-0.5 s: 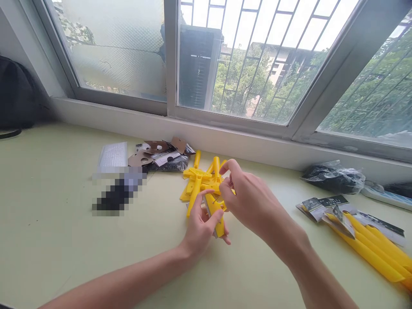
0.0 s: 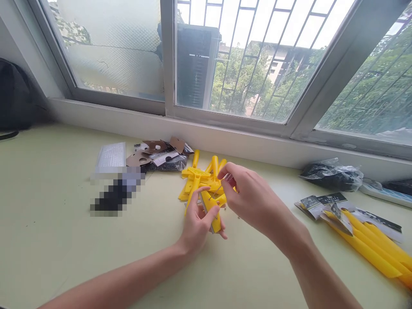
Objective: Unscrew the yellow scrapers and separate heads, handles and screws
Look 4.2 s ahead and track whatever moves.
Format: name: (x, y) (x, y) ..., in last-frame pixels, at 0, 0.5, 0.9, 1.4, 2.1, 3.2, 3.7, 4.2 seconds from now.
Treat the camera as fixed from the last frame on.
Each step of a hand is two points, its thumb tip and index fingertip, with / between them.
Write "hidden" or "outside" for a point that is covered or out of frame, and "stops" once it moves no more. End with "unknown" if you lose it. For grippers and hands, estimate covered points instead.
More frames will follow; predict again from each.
yellow scraper: (213, 205) (211, 205) (211, 205) (212, 203) (211, 204) (214, 204) (214, 198) (227, 207)
thin metal screwdriver: (225, 183) (226, 184) (225, 184) (226, 181) (223, 184) hidden (242, 208) (259, 223)
left hand: (221, 204)/(212, 191) (221, 205)/(211, 191) (220, 204)/(210, 191) (221, 204)/(211, 191) (220, 205)/(211, 191) (222, 207)/(213, 190) (217, 200)/(212, 184) (233, 217)/(232, 193)
right hand: (225, 179)/(222, 182) (220, 182)/(226, 189) (221, 185)/(224, 190) (223, 179)/(226, 191) (217, 185)/(221, 189) (224, 173)/(220, 174) (241, 208)/(250, 226) (264, 218)/(257, 231)

